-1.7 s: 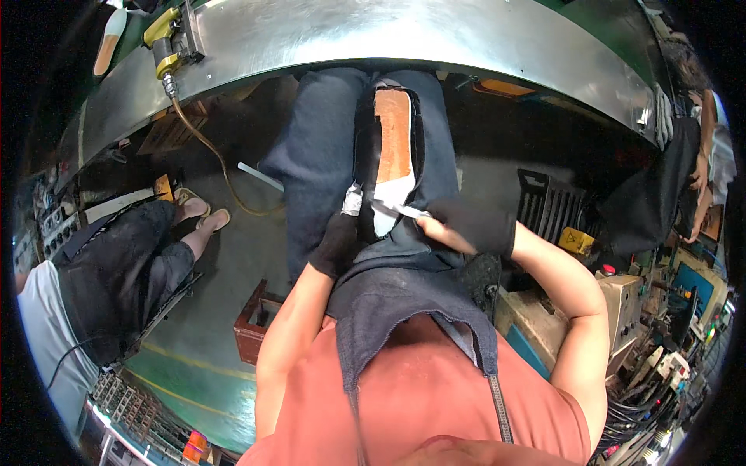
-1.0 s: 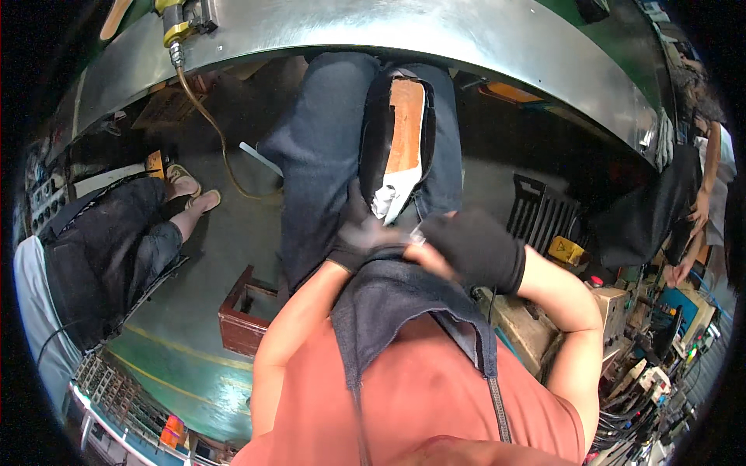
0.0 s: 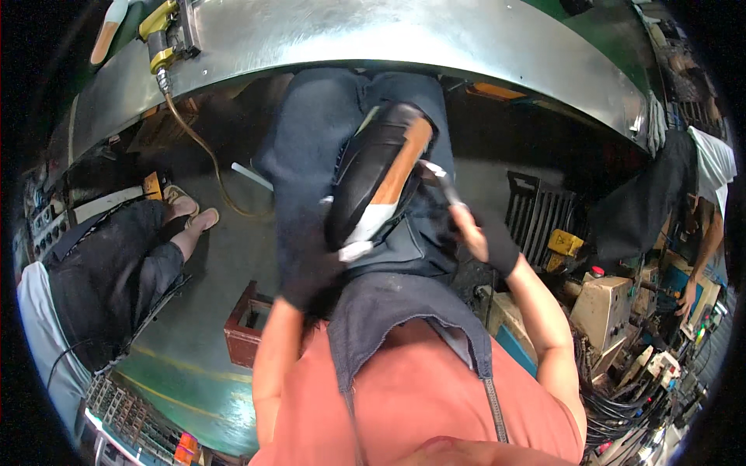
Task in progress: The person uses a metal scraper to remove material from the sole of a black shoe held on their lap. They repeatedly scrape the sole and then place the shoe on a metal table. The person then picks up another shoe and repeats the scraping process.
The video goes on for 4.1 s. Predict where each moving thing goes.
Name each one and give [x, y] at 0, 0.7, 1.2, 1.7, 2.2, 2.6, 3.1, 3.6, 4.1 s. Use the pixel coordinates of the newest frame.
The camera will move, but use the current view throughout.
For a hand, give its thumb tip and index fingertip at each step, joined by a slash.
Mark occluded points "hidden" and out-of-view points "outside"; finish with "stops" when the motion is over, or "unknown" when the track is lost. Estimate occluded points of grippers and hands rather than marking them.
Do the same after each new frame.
metal lasting pliers (scraper tool): [446, 189] [396, 199] [368, 276] [409, 173] [403, 196] [405, 204] [440, 226] [432, 149] [431, 151]
black shoe with tan and white sole: [380, 177] [395, 162] [372, 147] [397, 147] [401, 147] [402, 157] [399, 145] outside outside
left hand: [363, 243]/[339, 207] [378, 200]/[361, 160] [355, 172]/[347, 154] [357, 154]/[372, 151] [392, 189]/[379, 146] [394, 161]/[379, 141] [386, 152]/[380, 127] outside outside
right hand: [453, 210]/[452, 221] [419, 210]/[436, 205] [394, 250]/[400, 232] [426, 189]/[427, 197] [423, 206]/[438, 192] [435, 229]/[439, 217] [444, 235]/[432, 254] [438, 157]/[427, 184] [437, 154]/[425, 180]

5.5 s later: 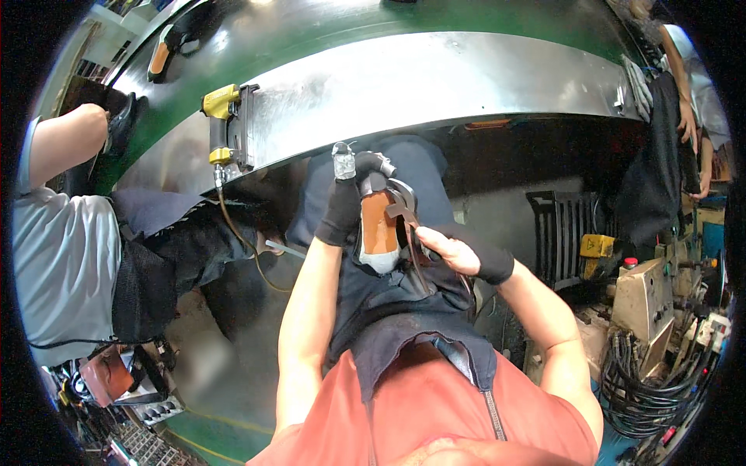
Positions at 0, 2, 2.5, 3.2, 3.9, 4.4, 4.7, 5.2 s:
metal lasting pliers (scraper tool): [409, 227] hidden [399, 199] [423, 223] [408, 257] [382, 263] [418, 274] [426, 275]
black shoe with tan and white sole: [379, 221] [382, 269] [386, 234] [396, 217] [401, 221] [399, 213] [398, 214] [393, 243]
left hand: [346, 155]/[387, 170] [345, 245]/[357, 227] [361, 218]/[367, 208] [382, 205]/[366, 189] [372, 252]/[392, 250] [396, 256]/[392, 246] [392, 266]/[381, 249] [366, 292]/[339, 250]
right hand: [421, 232]/[405, 240] [412, 303]/[414, 285] [408, 199]/[410, 221] [434, 232]/[457, 239] [424, 265]/[437, 271] [416, 269]/[422, 262] [429, 285]/[440, 283] [444, 279]/[453, 275]

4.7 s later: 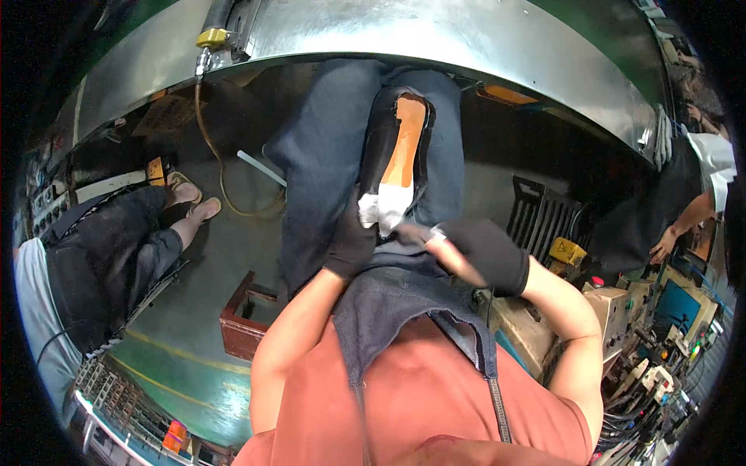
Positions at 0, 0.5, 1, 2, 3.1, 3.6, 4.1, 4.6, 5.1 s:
metal lasting pliers (scraper tool): [420, 234] [423, 235] [451, 215] [426, 207] [405, 265] [454, 202] [453, 188] [447, 178] [445, 184]
black shoe with tan and white sole: [397, 157] [390, 188] [415, 176] [390, 151] [405, 159] [401, 163] [414, 161] [407, 159] outside
left hand: [382, 214]/[372, 190] [354, 241]/[334, 182] [407, 216]/[390, 167] [373, 152]/[374, 126] [424, 189]/[396, 126] [400, 172]/[387, 138] [427, 182]/[398, 128] [419, 198]/[395, 133] outside
right hand: [432, 251]/[440, 250] [443, 246]/[451, 243] [461, 232]/[457, 238] [442, 225]/[449, 226] [436, 248]/[455, 227] [461, 223]/[465, 226] [461, 218]/[463, 212] [449, 198]/[448, 204] [445, 197]/[432, 213]

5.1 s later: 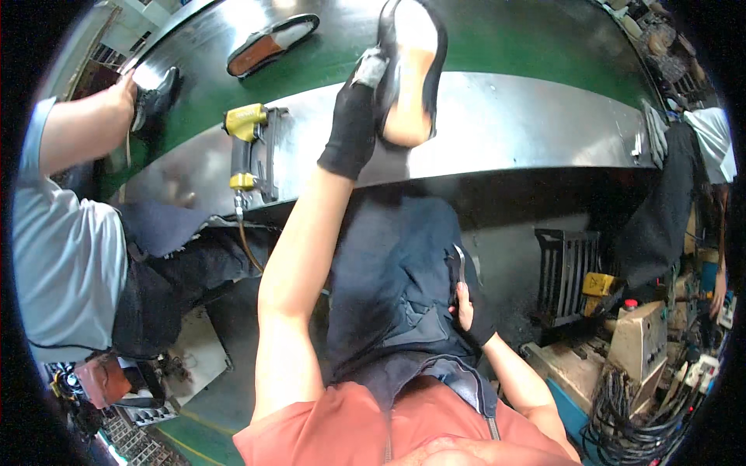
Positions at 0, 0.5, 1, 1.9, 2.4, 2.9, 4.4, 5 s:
metal lasting pliers (scraper tool): [459, 270] [442, 237] [440, 227] [423, 282] [419, 277] hidden [457, 262] [438, 309]
black shoe with tan and white sole: [409, 70] [420, 8] [420, 8] [420, 8] hidden hidden hidden hidden
black shoe with tan and white sole: [272, 45] [277, 52] [293, 41] [402, 273] [402, 276] [407, 328] [415, 260] [422, 271]
left hand: [389, 82]/[391, 70] [258, 44]/[238, 36] [282, 54]/[292, 62] [392, 211]/[410, 214] [398, 236]/[415, 233] [370, 298]/[397, 277] [419, 262]/[388, 237] [422, 317]/[392, 289]
right hand: [460, 282]/[453, 297] [446, 232]/[444, 257] [444, 231]/[435, 234] [435, 298]/[419, 312] [415, 295]/[411, 297] [437, 369]/[436, 347] [477, 280]/[490, 272] [454, 320]/[462, 317]

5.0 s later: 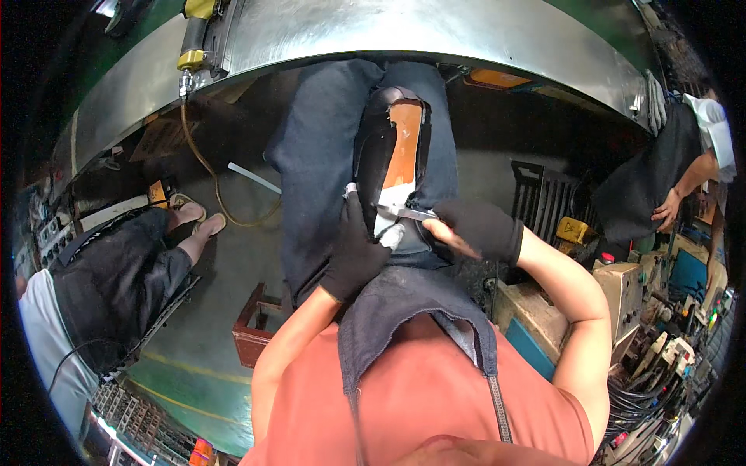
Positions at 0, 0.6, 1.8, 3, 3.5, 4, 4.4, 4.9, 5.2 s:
metal lasting pliers (scraper tool): [410, 213] [408, 215] [468, 187] [410, 179] [416, 188] [408, 174] [386, 231] [431, 211] [428, 142]
black shoe with tan and white sole: [393, 163] [396, 157] [393, 150] [376, 151] [383, 149] [383, 151] [384, 148] [369, 95] outside
left hand: [390, 222]/[355, 188] [396, 208]/[377, 186] [389, 176]/[353, 134] [345, 142]/[370, 161] [396, 149]/[388, 124] [404, 200]/[380, 153] [405, 198]/[370, 140] [384, 75]/[385, 55] [384, 65]/[400, 40]
right hand: [429, 227]/[438, 226] [421, 228]/[426, 219] [482, 213]/[478, 219] [433, 192]/[430, 207] [455, 209]/[465, 193] [426, 207]/[442, 191] [418, 227]/[432, 209] [436, 226]/[426, 235] [432, 160]/[426, 181]

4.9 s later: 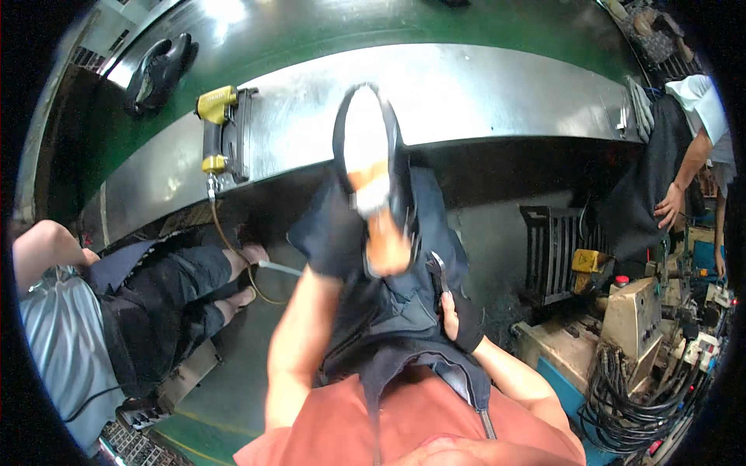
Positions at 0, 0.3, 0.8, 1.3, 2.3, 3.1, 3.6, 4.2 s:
metal lasting pliers (scraper tool): [441, 280] [432, 216] hidden hidden [465, 242] [388, 253] [396, 243] [406, 230]
black shoe with tan and white sole: [374, 178] outside outside outside outside hidden hidden hidden
black shoe with tan and white sole: [170, 70] [170, 70] [182, 68] [170, 93] [352, 270] [372, 255] [392, 315] [385, 246]
left hand: [378, 180]/[377, 158] [377, 171]/[388, 142] [165, 84]/[149, 94] [158, 112]/[156, 109] [346, 269]/[340, 223] [349, 208]/[383, 216] [350, 285]/[372, 253] [382, 245]/[369, 225]
right hand: [446, 292]/[439, 301] [436, 234]/[434, 253] [421, 210]/[426, 236] [419, 214]/[420, 230] [471, 256]/[445, 279] [396, 278]/[393, 286] [423, 360]/[413, 336] [415, 243]/[412, 265]

